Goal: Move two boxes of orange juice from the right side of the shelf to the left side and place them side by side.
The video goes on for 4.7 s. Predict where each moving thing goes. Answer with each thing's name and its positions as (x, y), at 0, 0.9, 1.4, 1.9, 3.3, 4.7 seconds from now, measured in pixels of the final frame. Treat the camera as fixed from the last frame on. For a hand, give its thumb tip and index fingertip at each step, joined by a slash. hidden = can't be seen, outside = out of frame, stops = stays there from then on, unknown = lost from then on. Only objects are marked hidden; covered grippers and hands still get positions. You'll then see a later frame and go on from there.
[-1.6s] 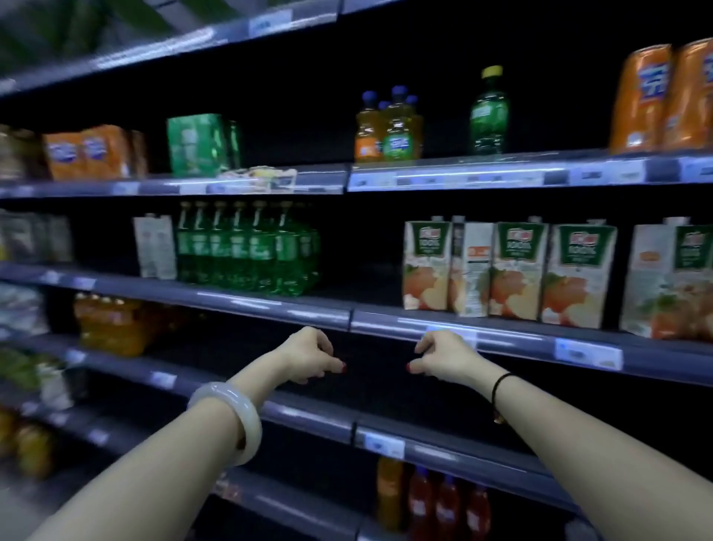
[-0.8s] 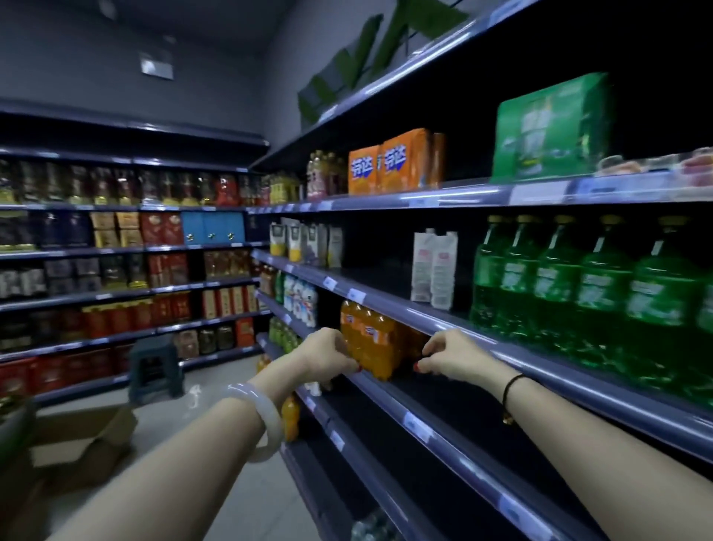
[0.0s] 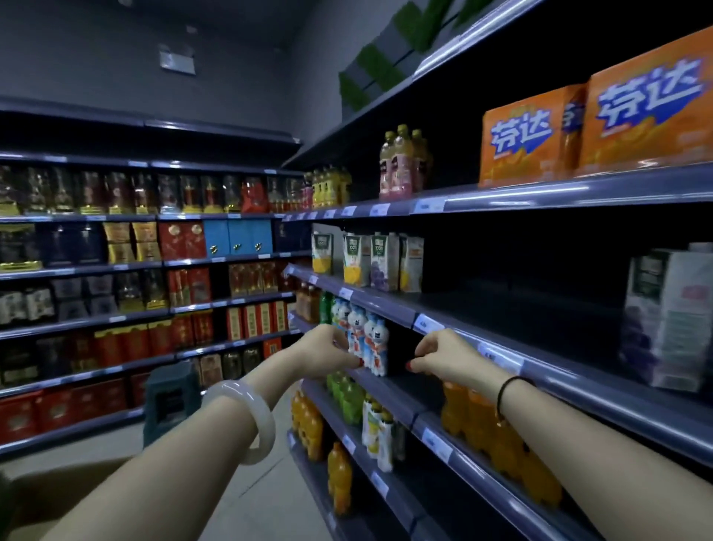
orange juice carton: (410, 264) (410, 264) (410, 264) (410, 264) (407, 265) (385, 255)
left hand: (359, 358)/(348, 359) (344, 282)/(341, 279) (342, 271)/(342, 267) (351, 272)/(349, 266) (357, 268)/(362, 262) (343, 257)/(347, 247)
right hand: (405, 365)/(414, 363) (374, 284)/(382, 280) (376, 281)/(383, 280) (375, 272)/(382, 272) (405, 272)/(406, 271) (382, 269)/(393, 260)

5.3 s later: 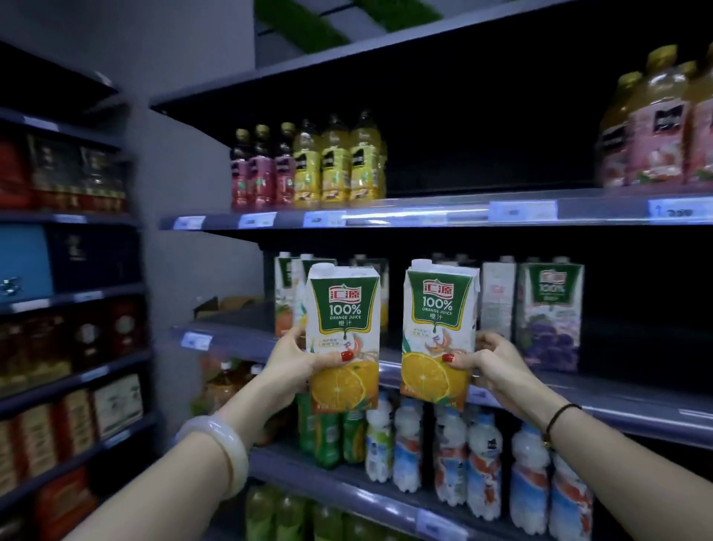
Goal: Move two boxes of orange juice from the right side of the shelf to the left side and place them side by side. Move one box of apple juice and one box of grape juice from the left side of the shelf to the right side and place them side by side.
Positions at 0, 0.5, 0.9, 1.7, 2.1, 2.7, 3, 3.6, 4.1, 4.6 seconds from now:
orange juice carton: (343, 338) (198, 334) (181, 305) (226, 290) (243, 295) (236, 292) stops
orange juice carton: (439, 335) (284, 331) (244, 301) (266, 292) (278, 296) stops
orange juice carton: (303, 288) (303, 288) (303, 288) (303, 288) (303, 288) (303, 288) (303, 288) (303, 288) (311, 299) (336, 300)
left hand: (352, 358)/(331, 331) (200, 355)/(195, 334) (185, 318)/(175, 305) (225, 297)/(219, 289) (240, 301)/(233, 296) (233, 305)/(221, 298) (239, 313)/(232, 304) (302, 319)/(291, 303) (310, 319)/(301, 304) (334, 318)/(327, 302)
right hand: (448, 368)/(456, 343) (288, 356)/(298, 334) (241, 319)/(256, 301) (262, 306)/(274, 294) (272, 307)/(286, 299) (268, 314)/(289, 306) (273, 320)/(285, 312) (342, 325)/(346, 319) (335, 316)/(347, 307) (378, 333)/(380, 332)

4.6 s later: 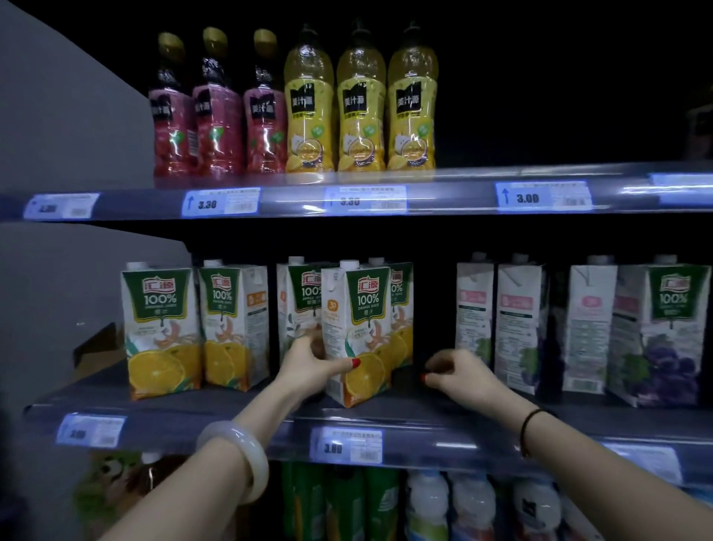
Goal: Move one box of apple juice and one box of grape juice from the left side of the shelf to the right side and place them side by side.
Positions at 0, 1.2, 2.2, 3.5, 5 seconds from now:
orange juice carton: (356, 332) (392, 334) stops
apple juice carton: (300, 307) (300, 307) (314, 321) (396, 338) (585, 343)
left hand: (355, 362)/(335, 335) (363, 364)/(339, 339) (316, 349)/(284, 335) (412, 377)/(377, 346) (589, 376)/(563, 343)
right hand: (423, 377)/(423, 373) (450, 392)/(450, 405) (453, 396)/(462, 415) (601, 409)/(595, 383) (652, 358)/(663, 353)

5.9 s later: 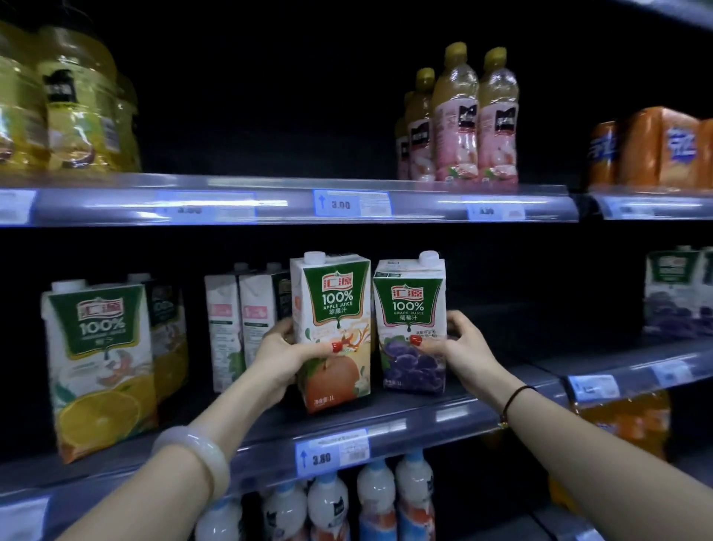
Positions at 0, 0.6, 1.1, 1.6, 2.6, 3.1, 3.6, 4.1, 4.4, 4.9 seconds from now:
apple juice carton: (332, 332) (492, 333) (696, 336) (692, 300) (636, 301) (703, 288) outside outside outside outside
grape juice carton: (410, 326) (581, 331) outside outside (647, 298) (676, 294) stops
left hand: (336, 349)/(316, 320) (487, 354)/(466, 323) (683, 361)/(642, 332) (673, 319)/(647, 298) (619, 321)/(591, 301) (687, 309)/(652, 285) outside outside outside outside
right hand: (416, 348)/(426, 322) (584, 357)/(591, 332) outside outside (646, 310)/(642, 303) outside outside outside outside outside

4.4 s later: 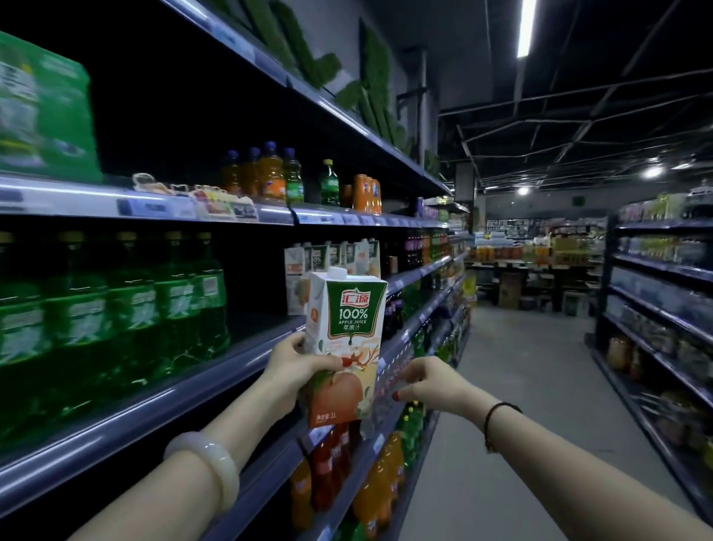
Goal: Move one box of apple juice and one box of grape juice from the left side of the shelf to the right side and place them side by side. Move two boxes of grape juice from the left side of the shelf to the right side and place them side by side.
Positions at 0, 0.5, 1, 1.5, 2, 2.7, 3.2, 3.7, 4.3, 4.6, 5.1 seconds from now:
apple juice carton: (343, 348) (396, 292) (371, 278) (317, 271) (301, 282) (302, 283) (302, 283) hidden hidden hidden hidden
left hand: (346, 365)/(331, 339) (394, 303)/(382, 289) (364, 291)/(348, 282) (307, 283)/(292, 274) (297, 291)/(275, 287) (311, 328)/(298, 325) (291, 394)/(274, 397) unknown
right hand: (396, 394)/(398, 385) (423, 321)/(423, 313) (385, 306)/(383, 300) (323, 301)/(315, 295) (317, 306)/(310, 299) (331, 322)/(320, 313) (304, 373)/(274, 358) outside unknown

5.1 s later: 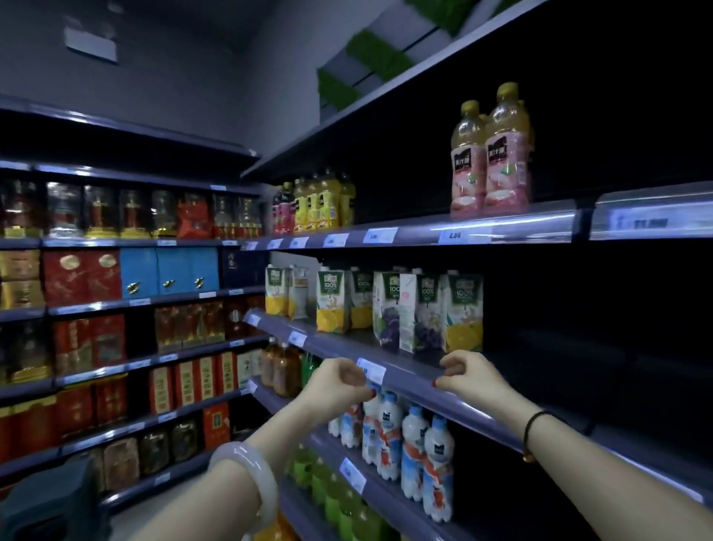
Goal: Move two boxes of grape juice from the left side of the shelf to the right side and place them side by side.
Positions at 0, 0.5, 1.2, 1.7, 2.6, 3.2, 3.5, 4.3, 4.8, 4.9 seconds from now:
grape juice carton: (388, 307) (388, 307) (388, 308) (385, 307) (394, 310) (503, 317) (595, 335) outside outside (705, 369)
grape juice carton: (417, 312) (417, 312) (416, 314) (420, 315) (431, 322) (588, 335) outside outside outside outside
left hand: (372, 390)/(364, 379) (376, 340)/(373, 334) (389, 324)/(384, 314) (385, 323)/(377, 316) (395, 327)/(389, 315) (498, 340)/(487, 316) (594, 364)/(571, 337) outside/(690, 376) (687, 421)/(673, 385) (671, 419)/(660, 387)
right hand: (431, 383)/(439, 364) (411, 343)/(424, 332) (396, 329)/(421, 321) (398, 332)/(418, 322) (412, 345)/(421, 335) (543, 356)/(562, 348) (652, 389)/(680, 372) outside outside outside

